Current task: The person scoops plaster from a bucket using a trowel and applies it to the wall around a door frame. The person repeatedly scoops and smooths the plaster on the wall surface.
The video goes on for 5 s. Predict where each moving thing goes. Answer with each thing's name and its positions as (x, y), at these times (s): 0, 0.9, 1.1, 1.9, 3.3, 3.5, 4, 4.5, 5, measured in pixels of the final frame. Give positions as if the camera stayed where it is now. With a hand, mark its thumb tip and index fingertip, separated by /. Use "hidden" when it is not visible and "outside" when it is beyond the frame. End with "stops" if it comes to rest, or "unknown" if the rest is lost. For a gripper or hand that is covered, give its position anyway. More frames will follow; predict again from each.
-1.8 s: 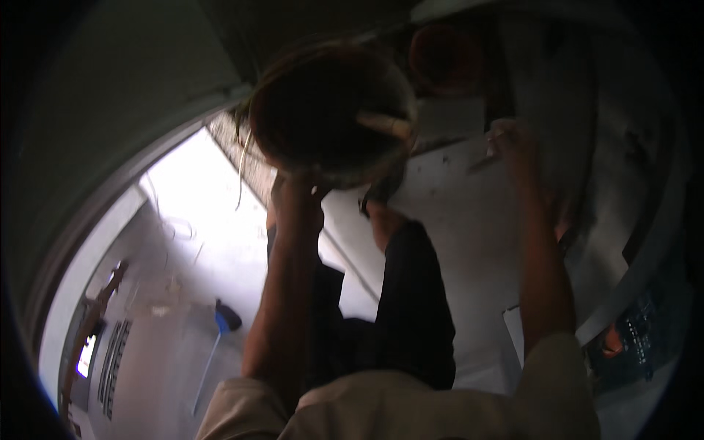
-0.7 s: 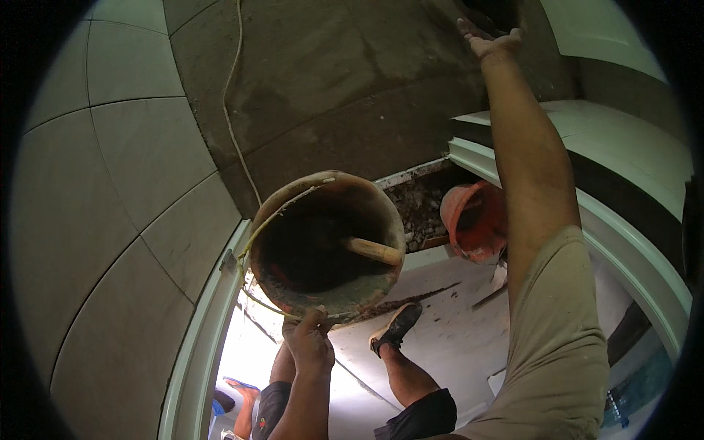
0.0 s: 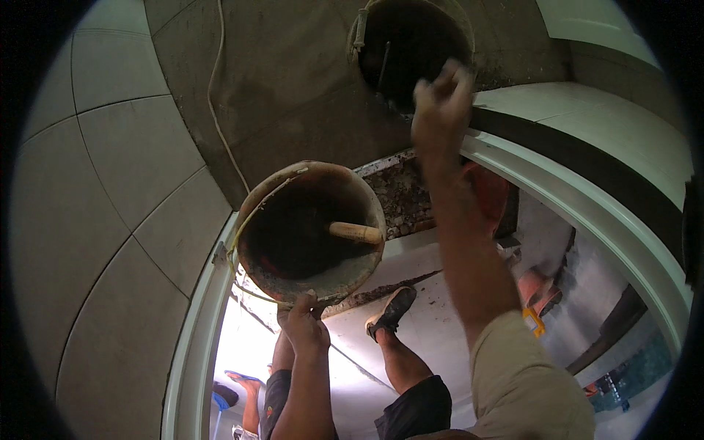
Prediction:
reddish mortar-stained bucket with yellow handle: (310, 234) (312, 251) (306, 315) (462, 380) (448, 340) (447, 339) (435, 335) (427, 333) (428, 331)
dark gray bucket of plaster: (412, 53) (376, 156) (490, 321) (499, 333) (487, 312) stops
pointed trowel with wooden handle: (340, 230) (340, 245) (350, 264) (387, 335) (436, 341) (434, 337) (420, 333) (426, 336) (436, 340)
flat rectangular plastering float: (384, 66) hidden hidden (507, 330) (485, 321) (510, 326) hidden hidden hidden
left hand: (312, 298)/(296, 291) (301, 302)/(292, 282) (300, 296)/(295, 280) (351, 413)/(347, 402) (420, 348)/(416, 338) (417, 347)/(413, 334) (401, 344)/(396, 332) (403, 344)/(397, 336) (407, 343)/(405, 339)
right hand: (422, 83)/(443, 67) (486, 194)/(497, 171) (541, 369)/(543, 359) (501, 347)/(497, 346) (490, 332)/(486, 331) (511, 342)/(511, 337) (515, 321)/(513, 320) (472, 271)/(481, 269) (444, 338)/(445, 334)

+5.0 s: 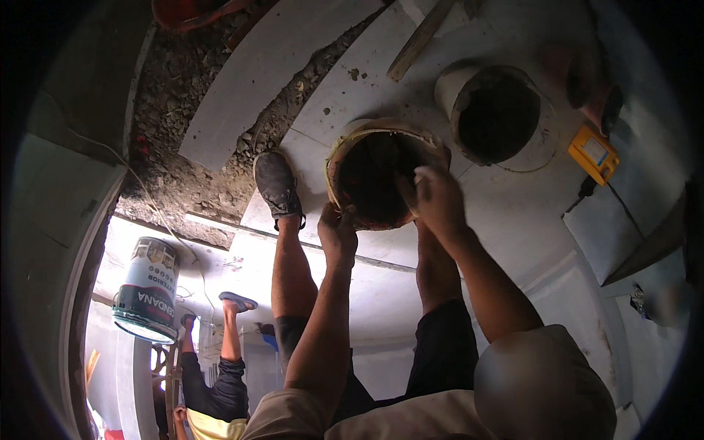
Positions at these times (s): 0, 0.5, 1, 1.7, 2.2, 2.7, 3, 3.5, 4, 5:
pointed trowel with wooden handle: (403, 187) (429, 197) (472, 145) (541, 144) hidden hidden hidden (496, 153) hidden hidden
left hand: (350, 208)/(350, 203) (342, 209)/(335, 196) (335, 212)/(323, 199) (321, 206)/(284, 200) (450, 128)/(436, 106) (446, 114)/(439, 108) (444, 117)/(435, 107) (447, 120)/(440, 115) (443, 115)/(437, 111) (446, 113)/(442, 112)
right hand: (418, 179)/(420, 172) (440, 234)/(447, 221) (490, 137)/(473, 138) (549, 163)/(550, 147) (521, 118)/(522, 107) (515, 120)/(513, 107) (516, 134)/(517, 126) (498, 138)/(496, 149) (484, 131)/(482, 126) (502, 126)/(497, 117)

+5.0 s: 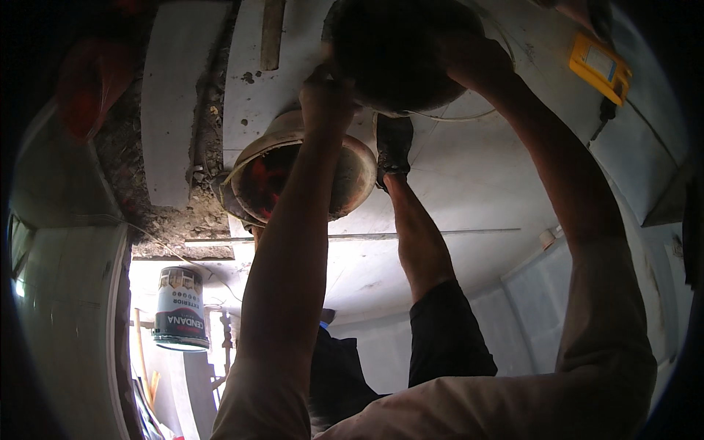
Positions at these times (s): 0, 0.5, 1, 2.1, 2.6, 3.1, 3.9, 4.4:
reddish mortar-stained bucket with yellow handle: (286, 173) (286, 173) (286, 173) (286, 173) (308, 170) (312, 167) (318, 160) (300, 161)
pointed trowel with wooden handle: hidden hidden (408, 96) (459, 134) (343, 148) hidden hidden hidden
left hand: (347, 75)/(347, 75) (352, 73)/(350, 74) (351, 76)/(349, 76) (297, 203)/(292, 198) (286, 203)/(289, 209) (294, 199)/(294, 202) (287, 197)/(288, 203) (277, 202)/(263, 184)
right hand: (446, 58)/(437, 49) (420, 69)/(428, 69) (400, 70)/(406, 86) (449, 199)/(453, 183) (350, 180)/(351, 161) (362, 172)/(368, 165) (351, 143)/(346, 119) (342, 161)/(340, 153)

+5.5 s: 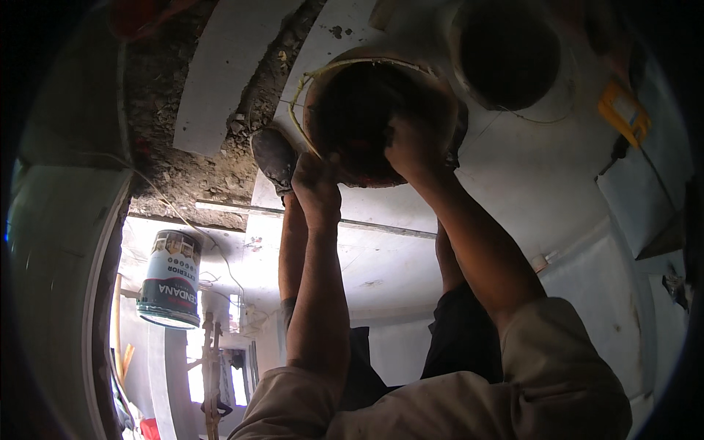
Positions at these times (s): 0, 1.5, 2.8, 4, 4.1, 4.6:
reddish mortar-stained bucket with yellow handle: (377, 119) (361, 130) (381, 123) (332, 126) (333, 126) (350, 123)
pointed trowel with wooden handle: hidden (584, 11) (631, 57) hidden hidden hidden
left hand: (337, 156)/(331, 161) (333, 184)/(328, 173) (358, 213)/(339, 191) (324, 178)/(317, 161) (321, 177)/(315, 161) (333, 173)/(324, 159)

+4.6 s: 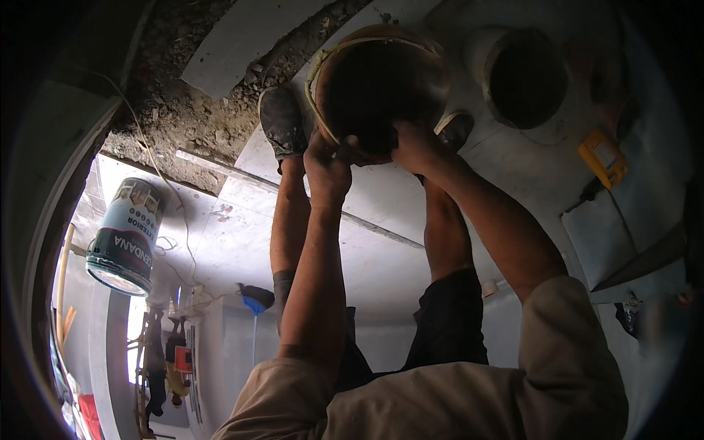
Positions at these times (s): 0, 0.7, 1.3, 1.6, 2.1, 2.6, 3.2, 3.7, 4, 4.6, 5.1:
reddish mortar-stained bucket with yellow handle: (380, 95) (365, 89) (373, 87) (374, 85) (391, 85) (376, 87) (398, 85) (395, 87) (399, 90) (407, 91) (371, 83)
pointed trowel with wooden handle: hidden hidden hidden hidden hidden (383, 128) (418, 130) hidden hidden hidden (408, 109)
left hand: (352, 136)/(343, 122) (333, 131)/(326, 123) (341, 121)/(329, 111) (336, 115)/(326, 109) (358, 120)/(353, 117) (343, 119)/(332, 110) (356, 110)/(353, 117) (359, 117)/(351, 117) (357, 117)/(349, 114) (369, 121)/(362, 115) (309, 86)/(309, 89)
right hand: (395, 143)/(389, 120) (369, 112)/(368, 95) (398, 131)/(389, 107) (397, 124)/(390, 112) (405, 128)/(412, 98) (371, 107)/(356, 111) (410, 111)/(406, 113) (395, 140)/(391, 114) (436, 117)/(431, 96) (386, 159)/(387, 159) (435, 159)/(441, 141)

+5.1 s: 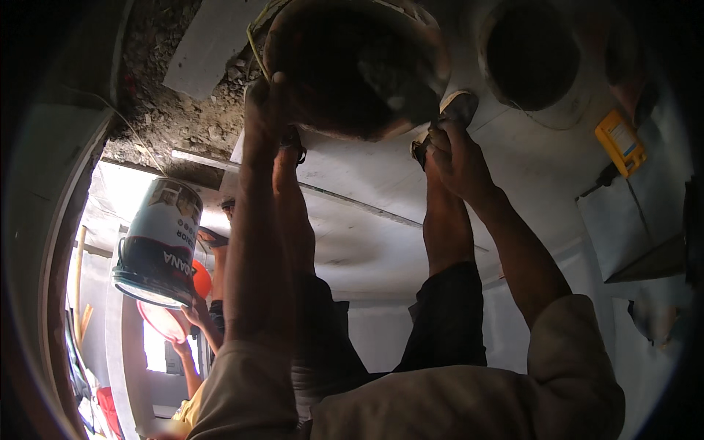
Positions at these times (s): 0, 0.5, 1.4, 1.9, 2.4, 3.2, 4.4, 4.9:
reddish mortar-stained bucket with yellow handle: (356, 66) (354, 73) (356, 70) (371, 64) (384, 67) (411, 173) (388, 75) (396, 65)
pointed trowel with wooden handle: (400, 92) (443, 133) (461, 155) (390, 59) (432, 55) (547, 68) (493, 56) (493, 64)
left hand: (286, 77)/(290, 78) (279, 72)/(288, 81) (283, 75)/(290, 80) (322, 89)/(316, 87) (337, 97)/(338, 95) (381, 231)/(376, 212) (128, 75)/(129, 67) (316, 243)/(324, 226)
right hand: (432, 146)/(439, 126) (470, 156)/(468, 143) (469, 198)/(476, 193) (389, 85)/(391, 58) (402, 120)/(402, 106) (515, 145)/(522, 115) (466, 114)/(476, 101) (464, 116)/(474, 96)

